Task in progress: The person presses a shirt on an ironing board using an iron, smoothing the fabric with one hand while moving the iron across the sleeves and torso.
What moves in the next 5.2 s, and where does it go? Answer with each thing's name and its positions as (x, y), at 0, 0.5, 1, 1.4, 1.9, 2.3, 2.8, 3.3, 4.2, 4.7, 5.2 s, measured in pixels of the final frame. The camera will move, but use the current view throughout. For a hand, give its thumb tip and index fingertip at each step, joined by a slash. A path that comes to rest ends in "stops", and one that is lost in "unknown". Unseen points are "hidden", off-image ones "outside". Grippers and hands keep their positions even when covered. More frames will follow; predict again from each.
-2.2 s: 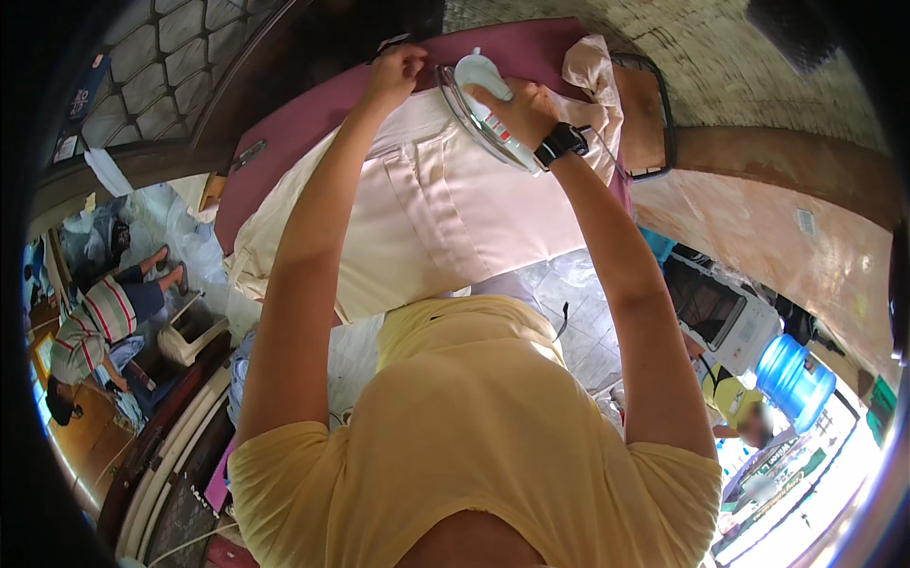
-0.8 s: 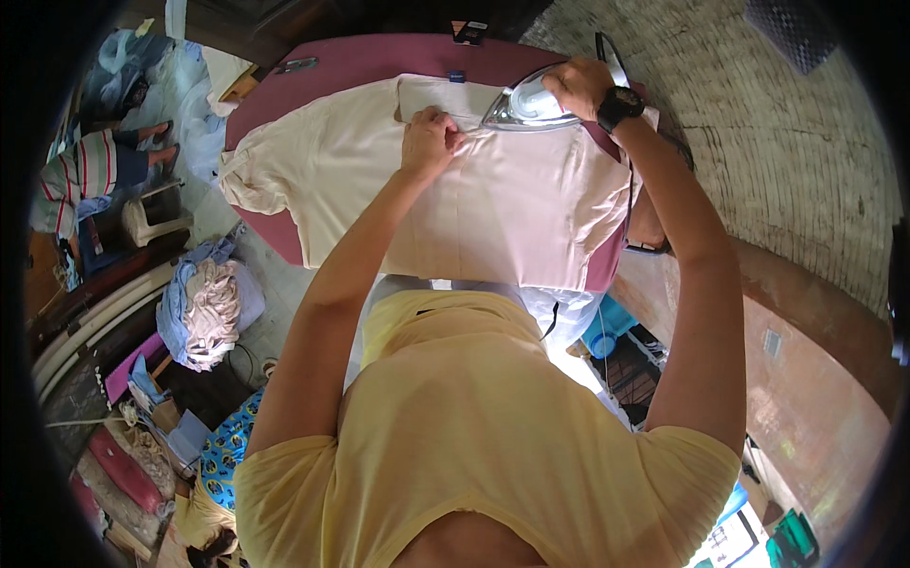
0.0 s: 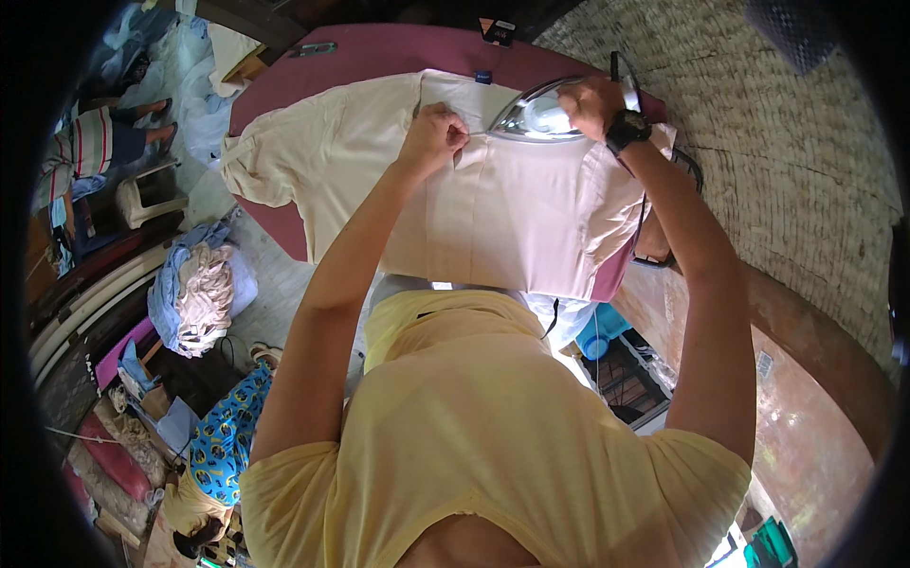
white and pale blue clothes iron: (547, 114) (555, 126) (532, 175) (476, 168) (441, 125) (435, 123) (425, 114) (372, 113) (485, 158) (551, 117) (564, 108)
pale pink shirt: (466, 192) (455, 195) (441, 193) (422, 184) (418, 180) (414, 183) (416, 184) (426, 184) (441, 183) stops
black and white garment hang tag: (498, 31) (498, 31) (498, 31) (498, 31) (498, 31) (498, 31) (498, 31) (498, 31) (498, 31) (491, 68) (463, 153)
left hand: (466, 136)/(460, 134) (452, 125)/(456, 117) (447, 122)/(455, 111) (423, 77)/(429, 68) (422, 55)/(415, 55) (359, 83)/(349, 75) (359, 82)/(349, 79) (339, 84)/(339, 75) (444, 22)/(430, 8) (472, 71)/(480, 49) (438, 71)/(433, 52)
right hand: (558, 98)/(560, 103) (546, 94)/(568, 113) (513, 164)/(537, 160) (453, 173)/(494, 162) (415, 128)/(459, 129) (409, 120)/(453, 124) (398, 107)/(442, 107) (344, 97)/(384, 101) (477, 132)/(499, 141) (544, 89)/(564, 117) (547, 96)/(562, 92)

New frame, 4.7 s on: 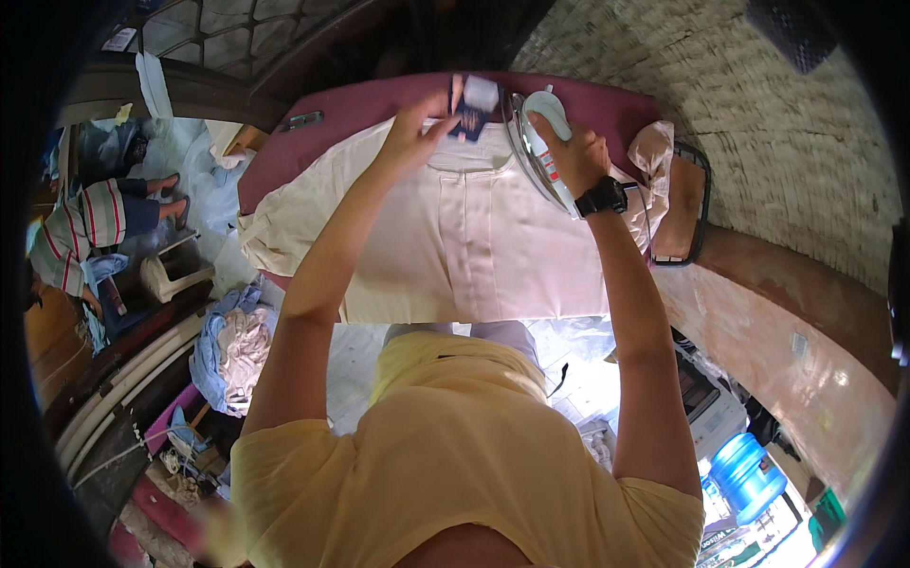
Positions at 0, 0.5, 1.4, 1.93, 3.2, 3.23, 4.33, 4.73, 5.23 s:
white and pale blue clothes iron: (545, 145) (555, 133) (479, 114) (456, 108) (523, 144) (521, 147) (440, 247) (377, 201) (454, 268)
pale pink shirt: (458, 227) (458, 227) (462, 226) (460, 227) (458, 227) (457, 228) (438, 231) (440, 224) (412, 235)
black and white garment hang tag: (475, 108) (465, 199) stops
left hand: (458, 114)/(460, 91) (426, 120)/(415, 103) (400, 116)/(395, 110) (390, 115)/(394, 106) (388, 106)/(382, 109) (383, 106)/(378, 108) (345, 153)/(338, 138) (324, 163)/(317, 163) (338, 168)/(328, 157)
right hand: (530, 119)/(558, 140) (535, 126)/(550, 115) (467, 116)/(470, 90) (437, 108)/(452, 90) (504, 120)/(539, 124) (504, 123)/(539, 125) (420, 230)/(448, 232) (357, 186)/(391, 184) (444, 239)/(475, 253)

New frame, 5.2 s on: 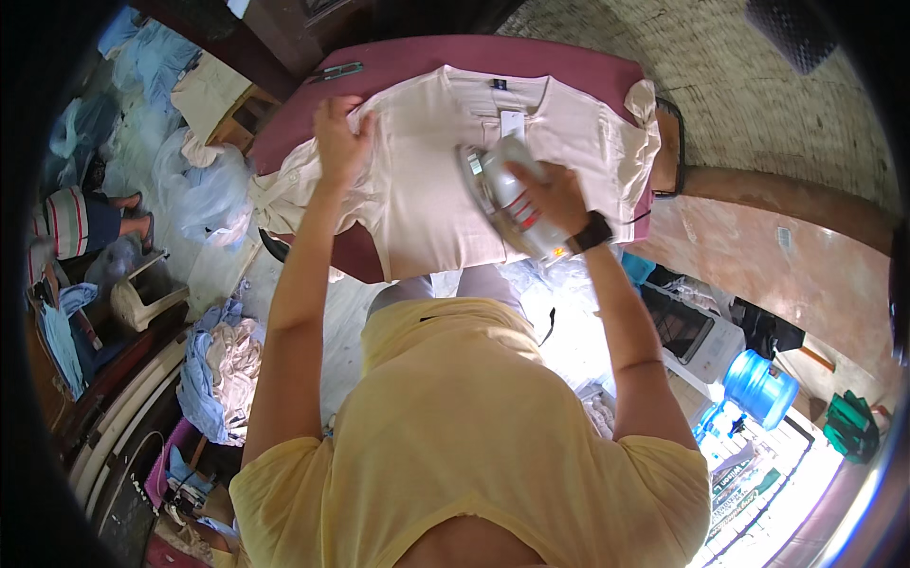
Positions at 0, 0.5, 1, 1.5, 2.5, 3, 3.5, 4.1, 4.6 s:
white and pale blue clothes iron: (512, 196) (580, 110) (572, 103) (582, 107) (562, 113) (561, 114) (551, 115) (554, 115) (537, 113)
pale pink shirt: (455, 177) (492, 181) stops
black and white garment hang tag: (512, 125) (512, 125) (513, 124) (456, 72) (492, 39) stops
left hand: (377, 116)/(368, 104) (496, 177)/(519, 154) (508, 137)/(481, 113) (428, 67)/(433, 68) (516, 138)/(518, 120) (516, 144)/(515, 126) (456, 154)/(444, 141) stops
right hand: (509, 165)/(525, 184) (574, 86)/(586, 103) (581, 74)/(579, 92) (578, 93)/(580, 100) (567, 124)/(559, 92) (568, 125)/(564, 95) (561, 128)/(551, 96) (561, 128)/(549, 100) (541, 124)/(536, 96)

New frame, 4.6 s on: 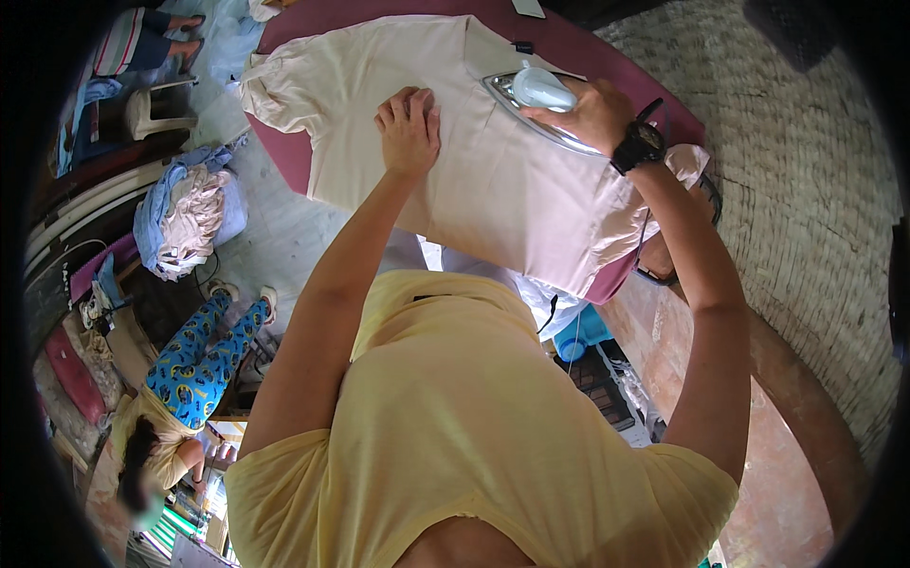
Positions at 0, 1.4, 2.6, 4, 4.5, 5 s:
white and pale blue clothes iron: (543, 106) (507, 97) (706, 269) stops
pale pink shirt: (466, 156) (466, 156) (469, 154) (442, 109) (452, 122) (458, 121)
left hand: (437, 109)/(429, 91) (432, 108)/(428, 92) (330, 32)/(325, 27) (467, 16)/(465, 7) (523, 62)/(531, 52) (525, 83)/(529, 67)
right hand: (531, 116)/(550, 88) (485, 109)/(516, 83) (687, 190)/(716, 199) (672, 156)/(678, 161) (591, 134)/(597, 146) (621, 125)/(631, 133)

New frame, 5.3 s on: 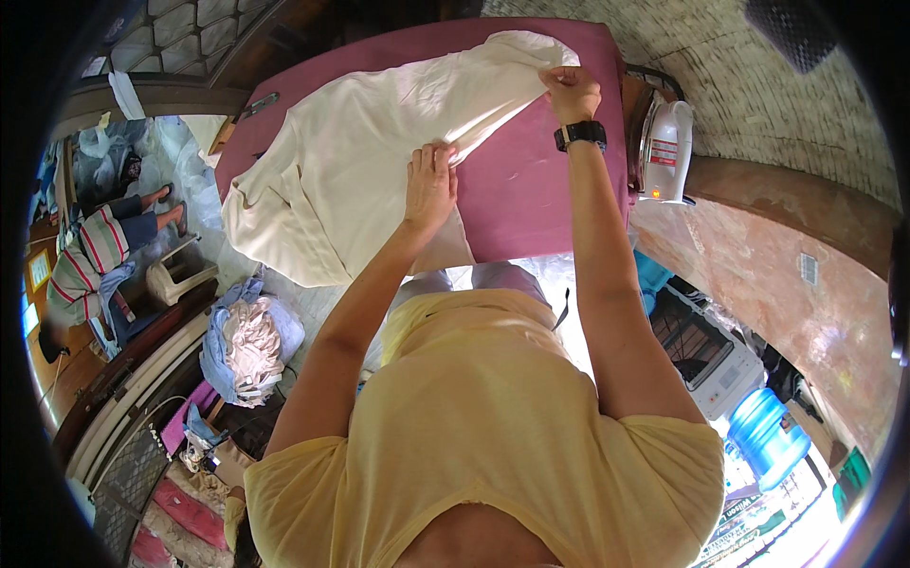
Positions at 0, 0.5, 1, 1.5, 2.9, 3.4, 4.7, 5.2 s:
left hand: (450, 171)/(454, 148) (430, 175)/(445, 152) (437, 182)/(457, 158) (447, 193)/(463, 161) (441, 68)/(447, 61) (398, 72)/(388, 63) (499, 132)/(499, 93) (467, 114)/(480, 88)
right hand: (544, 74)/(552, 73) (529, 82)/(511, 64) (518, 44)/(513, 40) (573, 89)/(566, 86) (460, 118)/(458, 93) (444, 133)/(461, 88) (532, 119)/(556, 117) (527, 104)/(546, 102)

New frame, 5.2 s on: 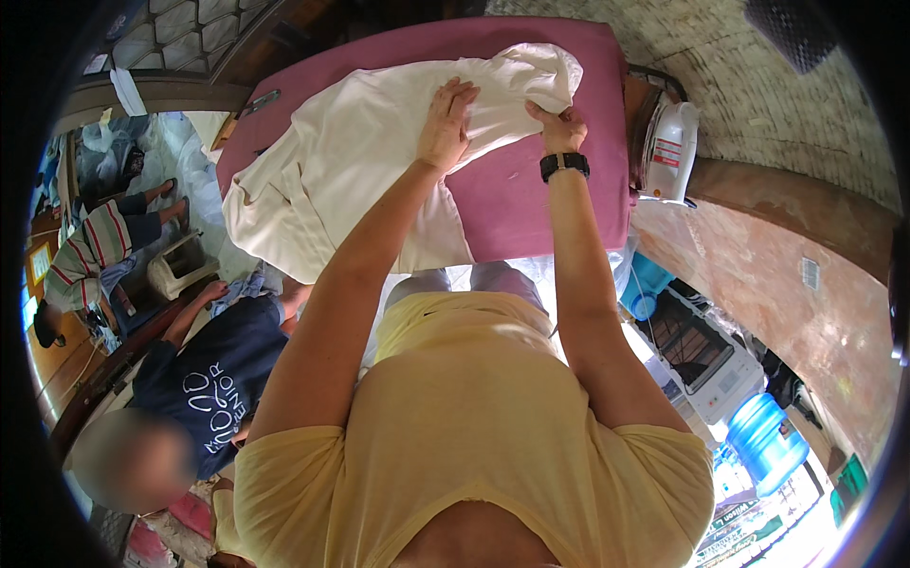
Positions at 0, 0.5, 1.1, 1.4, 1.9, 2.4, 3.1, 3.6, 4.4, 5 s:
white and pale blue clothes iron: (670, 152) (670, 152) (670, 152) (670, 152) (670, 152) (670, 152) (670, 152) (670, 152) (489, 132) (363, 86)
pale pink shirt: (391, 159) (395, 164) (392, 161) (393, 160) (395, 162) (394, 158) (399, 160) (393, 157) (382, 170) (377, 180)
left hand: (468, 113)/(481, 87) (441, 74)/(441, 55) (453, 97)/(455, 84) (446, 87)/(448, 59) (440, 67)/(439, 56) (485, 105)/(487, 77) (462, 71)/(467, 62) (515, 145)/(530, 113) (374, 83)/(362, 76) (359, 78)/(354, 78)
right hand: (528, 103)/(547, 102) (511, 125)/(528, 134) (513, 132)/(536, 132) (511, 118)/(519, 111) (506, 121)/(545, 119) (535, 119)/(535, 102) (532, 123)/(550, 91) (609, 124)/(637, 113) (493, 129)/(519, 108) (359, 66)/(407, 56)

